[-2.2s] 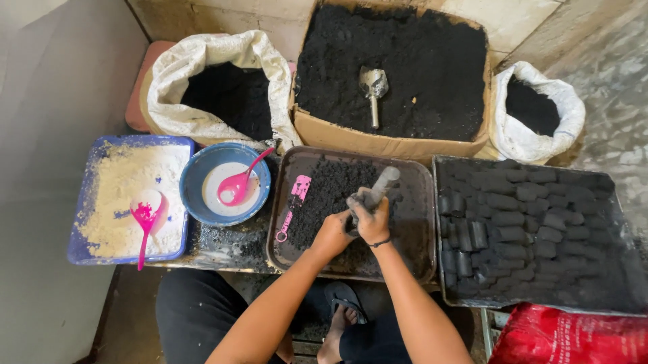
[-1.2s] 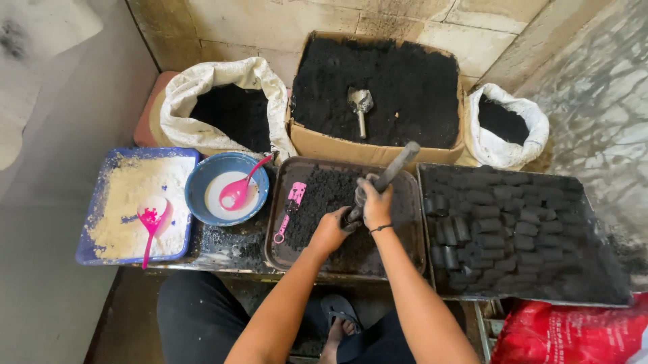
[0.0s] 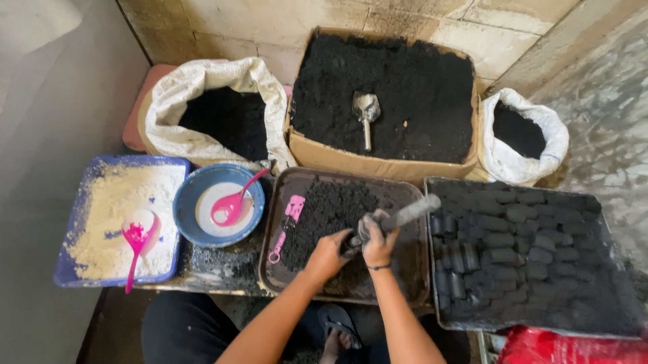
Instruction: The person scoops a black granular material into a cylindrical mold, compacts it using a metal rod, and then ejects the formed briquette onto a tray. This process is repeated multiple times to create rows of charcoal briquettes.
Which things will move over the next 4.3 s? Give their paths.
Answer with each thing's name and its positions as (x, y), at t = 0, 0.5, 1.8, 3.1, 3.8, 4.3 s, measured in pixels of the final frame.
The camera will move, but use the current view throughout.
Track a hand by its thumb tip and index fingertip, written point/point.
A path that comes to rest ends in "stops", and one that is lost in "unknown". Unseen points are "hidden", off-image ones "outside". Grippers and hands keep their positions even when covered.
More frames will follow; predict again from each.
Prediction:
long gray metal rod: (393, 221) (409, 217) (388, 225) (383, 241) (380, 237) (393, 247)
right hand: (365, 214)/(372, 231) (384, 203)/(390, 218) (360, 219)/(366, 230) (362, 228)/(365, 244) (357, 226)/(363, 245) (372, 230)/(376, 243)

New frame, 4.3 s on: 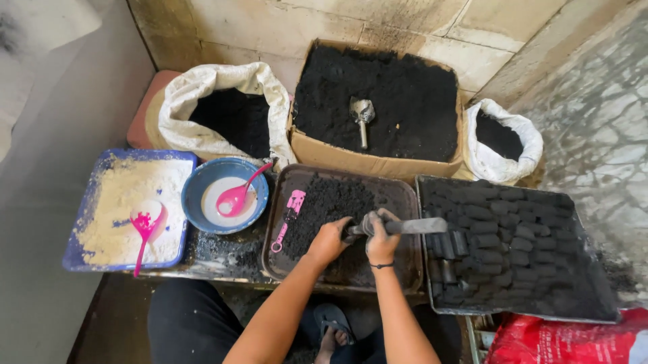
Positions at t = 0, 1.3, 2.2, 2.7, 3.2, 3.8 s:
long gray metal rod: (391, 227) (368, 220) (390, 207) (389, 207) (385, 205) (383, 208)
right hand: (372, 213)/(376, 224) (350, 210)/(357, 226) (367, 197)/(374, 214) (366, 200)/(374, 216) (361, 200)/(368, 216) (361, 200)/(365, 214)

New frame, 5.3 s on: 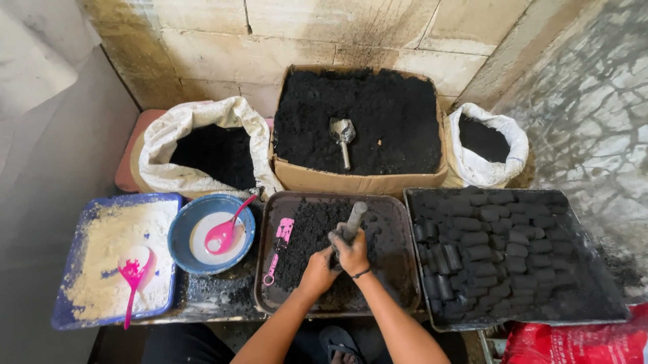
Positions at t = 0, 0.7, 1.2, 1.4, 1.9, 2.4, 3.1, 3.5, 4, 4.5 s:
long gray metal rod: (349, 232) (332, 225) (341, 233) (339, 239) (335, 234) (328, 239) (345, 254) (341, 255) (358, 262) (366, 257)
left hand: (342, 262)/(340, 250) (343, 263)/(341, 256) (340, 264)/(337, 263) (338, 262)/(333, 267) (337, 263)/(335, 266) (334, 262)/(334, 264) (336, 264)/(336, 259) (333, 263)/(335, 261) (339, 269)/(341, 250) (343, 268)/(343, 249)
right hand: (331, 233)/(339, 243) (319, 228)/(326, 234) (325, 231)/(331, 245) (324, 238)/(330, 247) (318, 238)/(325, 247) (312, 236)/(323, 250) (327, 245)/(337, 258) (325, 245)/(338, 260) (341, 244)/(343, 263) (348, 244)/(353, 259)

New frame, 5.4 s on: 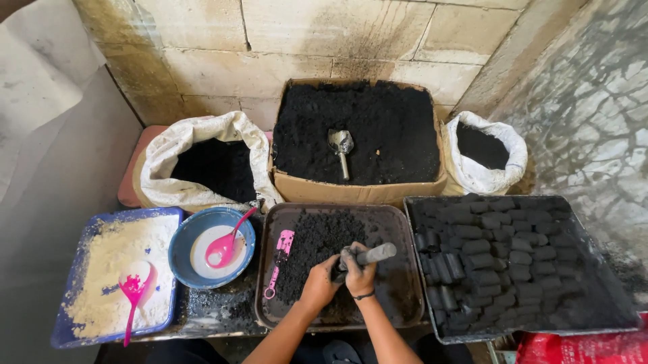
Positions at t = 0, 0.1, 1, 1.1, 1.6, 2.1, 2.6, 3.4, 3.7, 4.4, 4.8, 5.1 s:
long gray metal rod: (364, 258) (365, 259) (374, 263) (373, 260) (366, 252) (365, 257) (370, 246) (366, 242) (352, 244) (353, 242) (354, 247) (348, 249)
left hand: (343, 273)/(346, 257) (340, 275)/(345, 256) (345, 276)/(344, 259) (344, 276)/(344, 259) (343, 272)/(344, 259) (344, 276)/(344, 257) (345, 276)/(344, 259) (344, 275)/(345, 259) (341, 276)/(344, 262) (346, 275)/(343, 257) (343, 277)/(342, 258) (339, 275)/(339, 272)
right hand: (344, 250)/(355, 266) (344, 250)/(354, 265) (352, 245)/(360, 261) (351, 244)/(360, 261) (349, 249)/(359, 261) (346, 245)/(355, 260) (352, 229)/(358, 243) (343, 239)/(358, 253) (334, 240)/(348, 256) (336, 236)/(340, 244) (336, 247)/(340, 255) (329, 248)/(343, 261)

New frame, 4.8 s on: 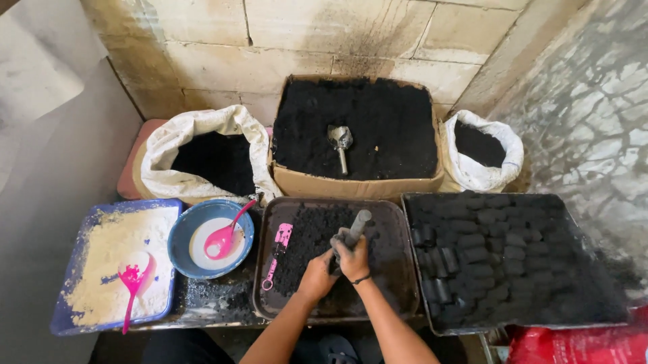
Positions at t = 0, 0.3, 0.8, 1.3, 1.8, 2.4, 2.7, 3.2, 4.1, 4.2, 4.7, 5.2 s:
long gray metal rod: (350, 238) (344, 237) (364, 241) (409, 239) (386, 281) (382, 283) (383, 283) (383, 283) (383, 283) (383, 283) (385, 276) (388, 310)
cylindrical metal mold: (335, 265) (331, 265) (338, 265) (339, 263) (339, 263) (336, 258) (339, 231) (336, 233) (335, 238) (334, 236) (331, 237) (330, 229)
left hand: (340, 269)/(339, 251) (336, 268)/(335, 265) (343, 268)/(343, 251) (346, 269)/(342, 251) (345, 269)/(338, 252) (346, 263)/(338, 245) (328, 207)/(323, 209) (330, 218)/(342, 230) (333, 219)/(343, 231) (331, 217)/(342, 230) (333, 221)/(334, 231) (321, 209)/(332, 221)
right hand: (333, 240)/(337, 247) (327, 239)/(340, 253) (346, 237)/(351, 244) (390, 233)/(391, 232) (387, 273)/(380, 263) (379, 278)/(380, 259) (366, 259)/(365, 248) (333, 258)/(342, 241) (357, 259)/(361, 245) (364, 259)/(376, 263) (380, 270)/(389, 266) (381, 294)/(380, 307)

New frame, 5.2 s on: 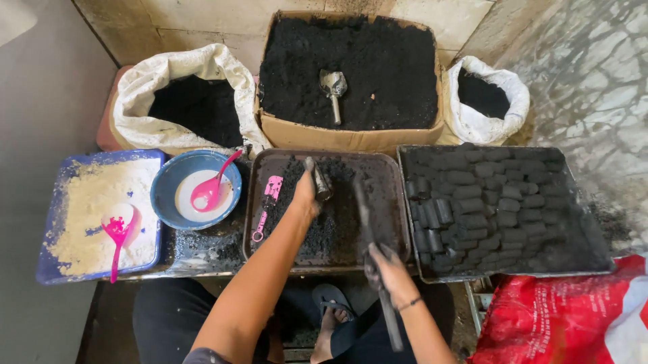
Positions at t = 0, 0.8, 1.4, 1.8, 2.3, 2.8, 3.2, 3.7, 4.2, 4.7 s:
long gray metal rod: (374, 258) (359, 275) (361, 284) (359, 281) (373, 277) (363, 278) (354, 242) (344, 225) stops
cylindrical metal mold: (319, 181) (333, 181) (344, 194) (346, 199) (371, 227) (343, 209) (294, 181) (290, 192) stops
black charcoal briquette: hidden hidden hidden hidden (364, 197) (361, 197) (361, 197) (361, 197) (366, 200) (346, 199)
left hand: (309, 160)/(321, 173) (329, 163)/(320, 180) (343, 182)/(337, 194) (349, 187)/(332, 199) (380, 217)/(370, 225) (353, 201)/(343, 202) (301, 186)/(289, 183) (301, 203)/(281, 191) (321, 193)/(320, 198) (350, 195)/(343, 191)
right hand: (369, 245)/(368, 257) (352, 268)/(352, 283) (352, 273)/(355, 288) (352, 269)/(352, 285) (365, 247)/(365, 258) (349, 264)/(349, 272) (343, 239)/(349, 236) (355, 201)/(369, 199) (359, 190)/(361, 193) (350, 192)/(349, 204)

